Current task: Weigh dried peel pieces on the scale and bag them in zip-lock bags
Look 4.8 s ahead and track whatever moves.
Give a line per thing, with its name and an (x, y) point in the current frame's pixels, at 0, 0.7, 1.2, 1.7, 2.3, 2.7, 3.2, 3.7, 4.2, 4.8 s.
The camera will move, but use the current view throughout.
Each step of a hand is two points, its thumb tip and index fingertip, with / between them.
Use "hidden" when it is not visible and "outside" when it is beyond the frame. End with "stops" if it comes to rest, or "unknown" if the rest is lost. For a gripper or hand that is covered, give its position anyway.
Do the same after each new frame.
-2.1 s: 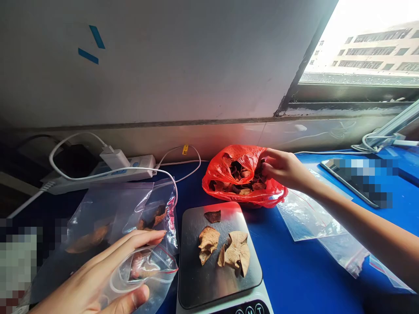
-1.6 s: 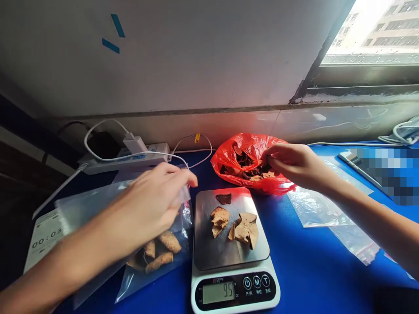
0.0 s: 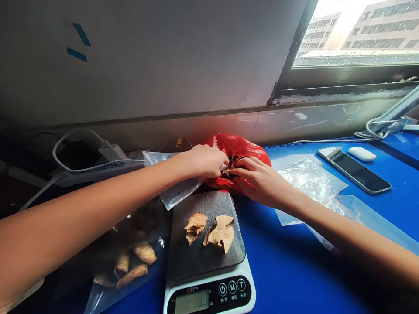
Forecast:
clear zip-lock bag: (174, 181) (147, 169) (178, 186) (188, 179) (150, 173) (90, 240) (87, 284) (88, 290) (95, 295) (71, 310)
dark-backed peel piece: hidden hidden hidden hidden (239, 170) (229, 207) (224, 206) (216, 225) stops
left hand: (218, 172)/(221, 175) (209, 164)/(211, 168) (228, 171)/(226, 174) (231, 163)/(231, 165) (226, 169)/(218, 180) (200, 196)/(201, 186) (130, 208)/(133, 205) (138, 211)/(140, 208) (148, 218)/(149, 211) (88, 227)/(91, 199)
right hand: (239, 180)/(229, 175) (245, 180)/(239, 175) (247, 176)/(242, 174) (250, 173)/(250, 171) (237, 183)/(240, 174) (238, 209)/(233, 211) (234, 209)/(230, 207) (239, 209)/(230, 197) (267, 194)/(263, 188) (257, 224)/(251, 218)

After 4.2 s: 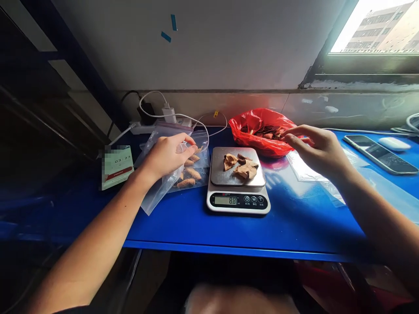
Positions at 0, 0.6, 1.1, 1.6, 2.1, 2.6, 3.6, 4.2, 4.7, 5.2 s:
clear zip-lock bag: (162, 183) (162, 171) (173, 195) (191, 172) (186, 181) (204, 229) (197, 168) (191, 167) (192, 165) (178, 171)
large lobed tan peel piece: (247, 170) (247, 170) (247, 170) (247, 170) (247, 170) (247, 170) (213, 172) (226, 164) (239, 152) (197, 154)
left hand: (196, 148)/(194, 147) (178, 125)/(176, 116) (203, 157)/(208, 135) (213, 169)/(204, 117) (192, 181)/(210, 136) (203, 271)/(254, 201) (215, 191)/(210, 124) (204, 178)/(194, 116) (206, 178)/(198, 119) (203, 179)/(192, 114)
right hand: (286, 139)/(282, 141) (276, 152)/(271, 154) (197, 169)/(200, 177) (211, 150)/(195, 116) (210, 208)/(203, 199) (207, 301)/(175, 266) (220, 176)/(217, 168) (231, 167)/(218, 160) (232, 160)/(230, 152) (191, 166)/(189, 161)

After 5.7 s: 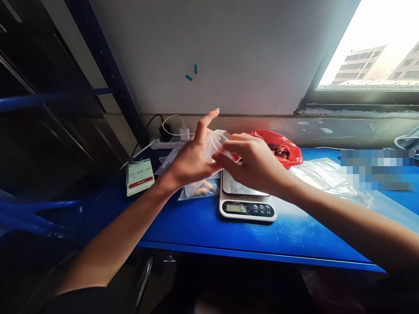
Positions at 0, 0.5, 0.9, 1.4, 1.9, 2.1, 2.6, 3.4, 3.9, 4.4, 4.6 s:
clear zip-lock bag: (206, 161) (231, 199) (242, 189) (245, 182) (237, 200) (237, 206) (235, 206) (227, 194) (213, 169) (192, 156) (195, 158)
large lobed tan peel piece: (222, 184) (230, 205) (235, 206) (239, 198) (233, 214) (235, 223) (235, 223) (222, 214) (203, 192) (188, 170) (190, 170)
left hand: (231, 167)/(217, 112) (234, 157)/(243, 167) (239, 165)/(231, 158) (229, 156)/(229, 155) (230, 159)/(229, 164) (235, 165)/(235, 167) (234, 160)/(228, 166) (226, 153)/(220, 159) (194, 136)/(187, 143) (172, 130)/(163, 121) (164, 175)/(139, 151)
right hand: (215, 156)/(221, 161) (247, 157)/(245, 169) (271, 158)/(270, 162) (273, 157)/(278, 144) (247, 170)/(243, 159) (237, 166)/(234, 164) (241, 167)/(237, 171) (248, 172)/(248, 180) (290, 176)/(294, 190) (329, 176)/(326, 175) (326, 178)/(323, 174)

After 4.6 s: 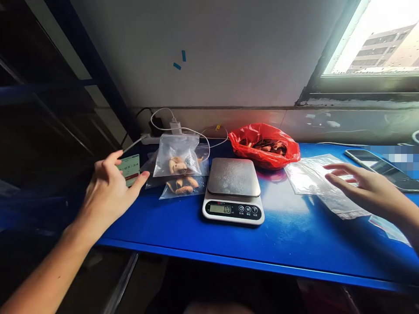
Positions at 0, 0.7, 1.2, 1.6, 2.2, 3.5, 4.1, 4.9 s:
phone showing a timer: (130, 169) (128, 171) (134, 162) (132, 158) stops
orange-brown peel piece: hidden hidden hidden hidden hidden (233, 166) (258, 221) (265, 180)
dark round curled peel piece: hidden hidden hidden hidden hidden (235, 160) (272, 230) (273, 181)
left hand: (146, 172)/(118, 147) (147, 181)/(110, 156) (142, 172)/(119, 148) (145, 174)/(127, 148) (214, 156)/(216, 140) (204, 167)/(208, 151) (203, 171)/(205, 160) (204, 170)/(205, 161)
right hand: (324, 178)/(321, 173) (316, 184)/(314, 176) stops

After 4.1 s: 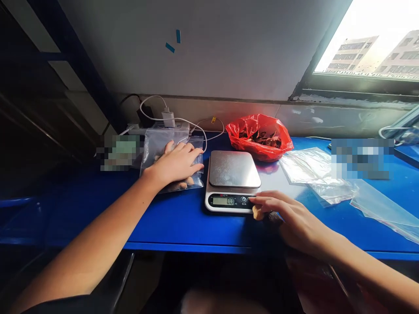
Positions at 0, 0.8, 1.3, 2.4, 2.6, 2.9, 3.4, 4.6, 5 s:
orange-brown peel piece: (258, 212) (263, 173) (221, 160) (223, 163) (225, 160) (205, 142) (220, 156) (225, 160) (225, 160)
dark round curled peel piece: (274, 218) (274, 173) (241, 168) (254, 153) (253, 151) (256, 149) (247, 158) (241, 160) (241, 160)
left hand: (201, 165)/(202, 154) (202, 164)/(202, 156) (201, 165)/(203, 157) (220, 162)/(224, 161) (221, 158)/(222, 159) (204, 142)/(204, 142) (218, 158)/(219, 160) (199, 148)/(201, 150) (201, 151)/(203, 152)
right hand: (278, 216)/(256, 213) (268, 176)/(261, 171) (254, 160)/(249, 157) (252, 158)/(253, 146) (252, 156)/(252, 146) (258, 154)/(257, 145) (245, 163)/(245, 152) (261, 134)/(261, 136) (276, 146)/(276, 150)

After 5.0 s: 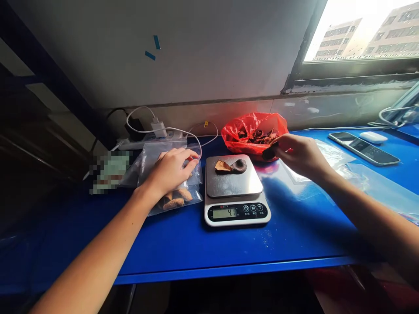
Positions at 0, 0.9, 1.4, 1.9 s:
dark oval peel piece: (270, 153) (239, 179) stops
left hand: (195, 161)/(198, 160) (198, 166)/(200, 163) (200, 169)/(202, 165) (199, 170)/(201, 166)
right hand: (274, 145)/(274, 149) (266, 141)/(262, 141) (273, 152)/(270, 150) (271, 144)/(272, 132)

